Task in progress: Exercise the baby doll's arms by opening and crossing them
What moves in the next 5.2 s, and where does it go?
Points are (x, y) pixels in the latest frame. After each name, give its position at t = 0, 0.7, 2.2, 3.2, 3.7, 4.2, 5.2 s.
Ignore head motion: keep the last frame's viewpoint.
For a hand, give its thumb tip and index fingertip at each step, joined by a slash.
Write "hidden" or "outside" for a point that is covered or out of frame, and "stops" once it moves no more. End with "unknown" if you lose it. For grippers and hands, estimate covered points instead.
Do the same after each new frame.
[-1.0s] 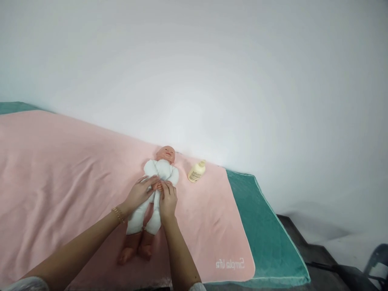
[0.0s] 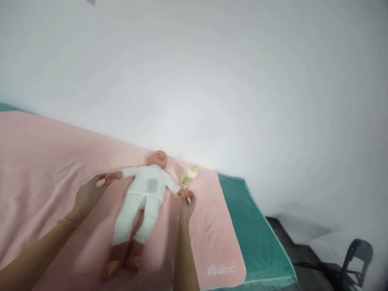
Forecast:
left hand: (111, 178)/(109, 177) (149, 191)/(150, 183) (119, 179)/(117, 172) (140, 185)/(142, 179) unknown
right hand: (184, 194)/(190, 191) (156, 193)/(152, 183) (180, 194)/(185, 186) (166, 191)/(167, 183) (186, 201)/(186, 200) (181, 195)/(184, 187) (162, 190)/(160, 182)

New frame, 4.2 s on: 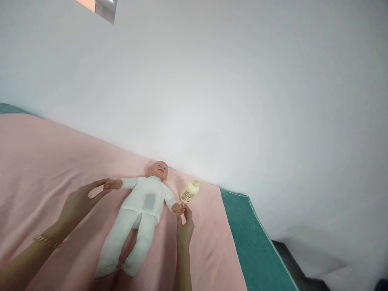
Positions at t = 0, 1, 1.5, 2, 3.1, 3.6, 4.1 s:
right hand: (180, 213)/(184, 204) (159, 207)/(158, 198) (183, 223)/(185, 213) (181, 211)/(186, 202) (177, 209)/(184, 199) (180, 221)/(189, 212) (159, 203)/(164, 190)

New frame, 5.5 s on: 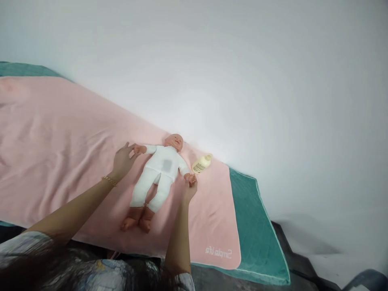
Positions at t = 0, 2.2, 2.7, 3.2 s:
left hand: (140, 151)/(139, 147) (162, 134)/(159, 141) unknown
right hand: (188, 177)/(193, 174) (192, 150)/(190, 149) (188, 151)/(186, 152) (185, 161)/(188, 155)

